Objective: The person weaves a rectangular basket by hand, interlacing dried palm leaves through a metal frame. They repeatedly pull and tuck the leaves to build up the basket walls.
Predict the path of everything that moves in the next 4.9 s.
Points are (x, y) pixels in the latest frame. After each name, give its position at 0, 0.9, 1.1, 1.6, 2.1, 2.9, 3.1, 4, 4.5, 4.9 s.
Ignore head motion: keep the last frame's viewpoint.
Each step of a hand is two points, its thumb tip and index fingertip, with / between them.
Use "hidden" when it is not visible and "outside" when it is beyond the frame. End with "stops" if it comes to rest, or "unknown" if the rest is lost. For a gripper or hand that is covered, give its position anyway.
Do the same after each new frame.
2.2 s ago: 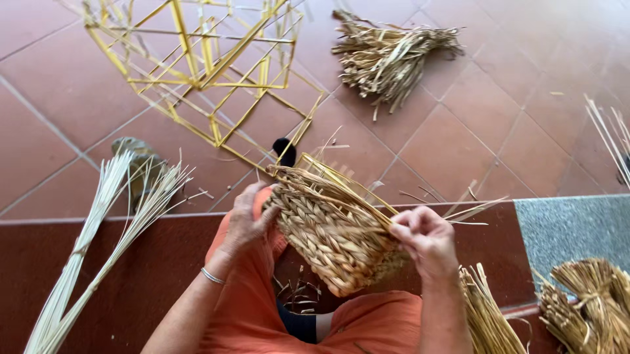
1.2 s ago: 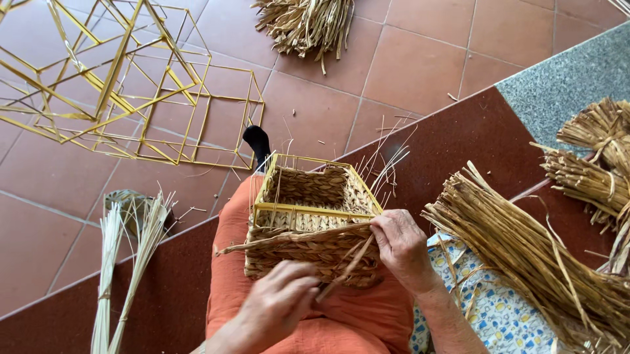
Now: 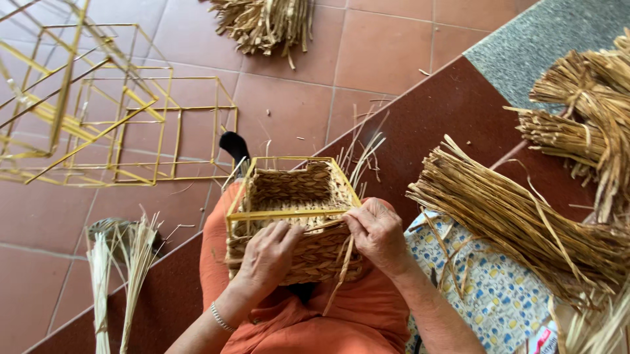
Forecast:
long dried palm leaf strand: (344, 264) (335, 239) (335, 243) (326, 254) (333, 250) (309, 165) (325, 190) (340, 223) (338, 241) (342, 241)
left hand: (290, 240)/(299, 229) (330, 256)/(327, 226) (317, 271)/(323, 242) (310, 276)/(309, 253) (335, 274)/(325, 243) (331, 230)/(340, 214) (337, 243)/(341, 225) (319, 263)/(336, 243) (335, 229)/(349, 226) (337, 230)/(344, 230)
right hand: (345, 217)/(349, 213) (358, 230)/(347, 218) (360, 234)/(345, 219) (347, 244)/(341, 232) (345, 241)/(341, 231) (340, 244)/(346, 234) (339, 249)/(346, 240) (344, 256)/(345, 248) (346, 256)/(347, 248) (342, 253)/(351, 246)

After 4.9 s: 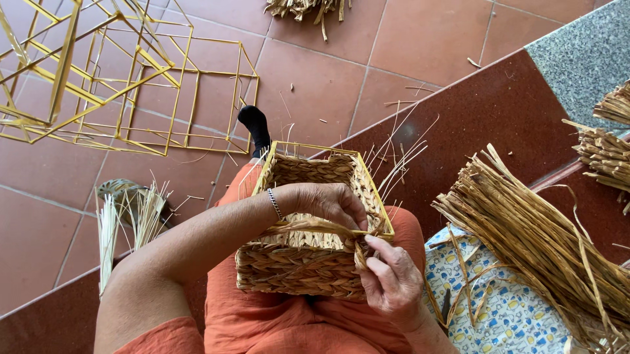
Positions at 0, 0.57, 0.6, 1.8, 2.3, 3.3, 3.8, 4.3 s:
long dried palm leaf strand: (359, 248) (351, 219) (351, 220) (342, 232) (301, 235) (349, 256) (313, 272) (294, 236)
left hand: (355, 233)/(363, 233) (323, 199)/(323, 205) (320, 200)/(322, 204) (344, 226)/(339, 225) (329, 222)/(333, 226) (347, 256)/(332, 248) (366, 349)/(361, 337) (325, 238)/(333, 229)
right hand: (359, 264)/(370, 258) (365, 251)/(376, 241) (367, 251)/(377, 241) (377, 230)/(380, 228) (340, 241)/(344, 231) (362, 266)/(356, 260) (367, 242)/(369, 240) (375, 237)/(384, 245)

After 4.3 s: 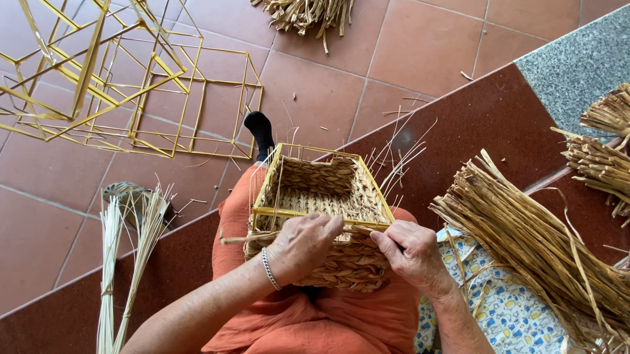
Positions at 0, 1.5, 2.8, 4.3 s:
long dried palm leaf strand: (295, 234) (352, 206) (360, 236) (373, 231)
left hand: (325, 236)/(333, 228) (366, 181)/(364, 171) (353, 224)/(361, 227) (361, 236)/(361, 233)
right hand: (373, 234)/(382, 242) (369, 249)/(377, 236) (368, 254)/(369, 234) (372, 242)/(377, 233)

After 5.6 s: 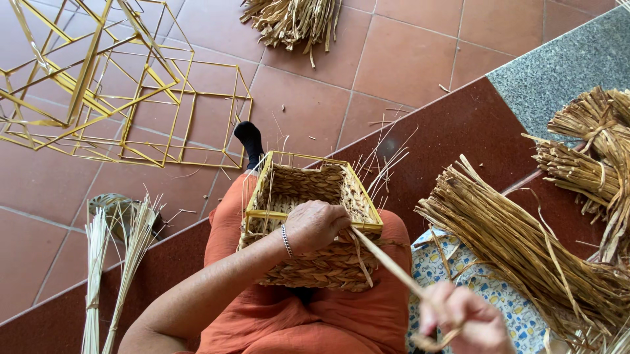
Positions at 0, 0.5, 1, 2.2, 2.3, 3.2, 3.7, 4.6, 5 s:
long dried palm leaf strand: (392, 267) (388, 241) (365, 235) (368, 247) (369, 248) (369, 263) (367, 273) (345, 259) (349, 265)
left hand: (348, 220)/(344, 221) (348, 227)/(349, 218) (351, 223)/(361, 222) (347, 256)/(358, 238) (347, 255)/(353, 241) (352, 234)/(345, 231) (351, 236)/(350, 234) (357, 233)/(368, 236) (358, 240)/(369, 240)
right hand: (455, 323)/(461, 326) (444, 260)/(443, 255) (367, 250)/(371, 240) (373, 235)/(378, 235) (372, 238)/(380, 237) (375, 280)/(380, 275) (394, 276)/(404, 270) (370, 254)/(369, 241) (371, 255)/(370, 236)

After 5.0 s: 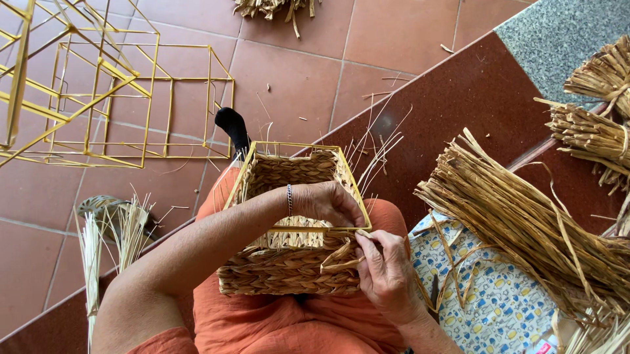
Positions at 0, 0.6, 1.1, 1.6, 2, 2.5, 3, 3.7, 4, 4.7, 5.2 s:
woven basket with yellow metal frame: (294, 221) (294, 221) (293, 223) (289, 226) (286, 226) (286, 226) (288, 225) (289, 223) (288, 221) (288, 233) (277, 223)
long dried palm leaf strand: (340, 260) (348, 221) (332, 187) (330, 224) (343, 233) (337, 233) (363, 226) (398, 234) (388, 223) (390, 222) (364, 193)
short dried palm leaf strip: (446, 249) (446, 249) (446, 249) (446, 249) (446, 249) (446, 249) (446, 249) (446, 249) (439, 243) (427, 233) (430, 251)
left hand: (349, 231)/(362, 229) (337, 193)/(333, 191) (314, 134)/(315, 139) (340, 215)/(339, 214) (339, 227)/(334, 223) (344, 229)/(338, 228) (352, 216)/(348, 213) (339, 249)/(329, 240) (336, 238)/(328, 234) (342, 235)/(331, 236) (315, 200)/(306, 201)
right hand: (362, 250)/(359, 231) (357, 252)/(368, 239) (354, 252)/(360, 241) (366, 239)/(361, 226) (361, 236)/(360, 228) (357, 238)/(354, 227) (380, 222)/(376, 228) (482, 213)/(480, 231) (459, 188)/(460, 203) (434, 245)/(436, 245) (421, 256)/(419, 255)

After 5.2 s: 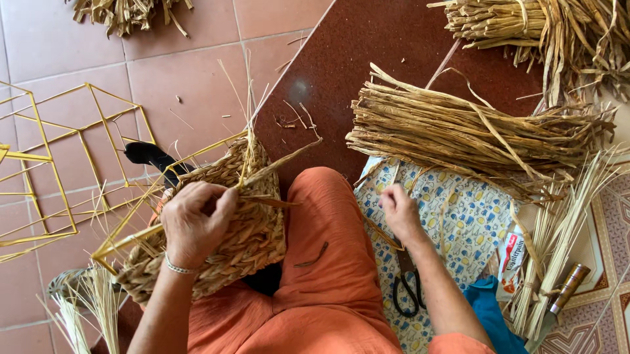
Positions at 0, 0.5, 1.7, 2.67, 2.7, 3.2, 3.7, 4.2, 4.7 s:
woven basket with yellow metal frame: (202, 226) (200, 212) (216, 181) (222, 174) (220, 176) (232, 174) (226, 177) stops
long dried palm leaf strand: (281, 162) (244, 149) hidden hidden hidden hidden hidden hidden hidden
short dried palm leaf strip: (390, 189) (380, 193) (13, 268) (18, 269) (10, 271) (44, 254) (23, 254) (7, 266) (22, 260)
left hand: (231, 189)/(226, 194) (174, 188)/(179, 192) (179, 237)/(163, 221) (186, 223)/(178, 213) (185, 221)/(177, 211) (200, 213)/(193, 194) (191, 202)/(178, 198) (188, 219)/(177, 216) (190, 227)/(184, 224)
right hand: (384, 197)/(383, 197) (381, 202)/(380, 199) (175, 206)/(181, 202) (185, 199)/(186, 197) (182, 197)/(184, 194) (203, 194)/(195, 190) (194, 189)/(192, 184) (190, 191)/(200, 185) (186, 207)/(192, 200)

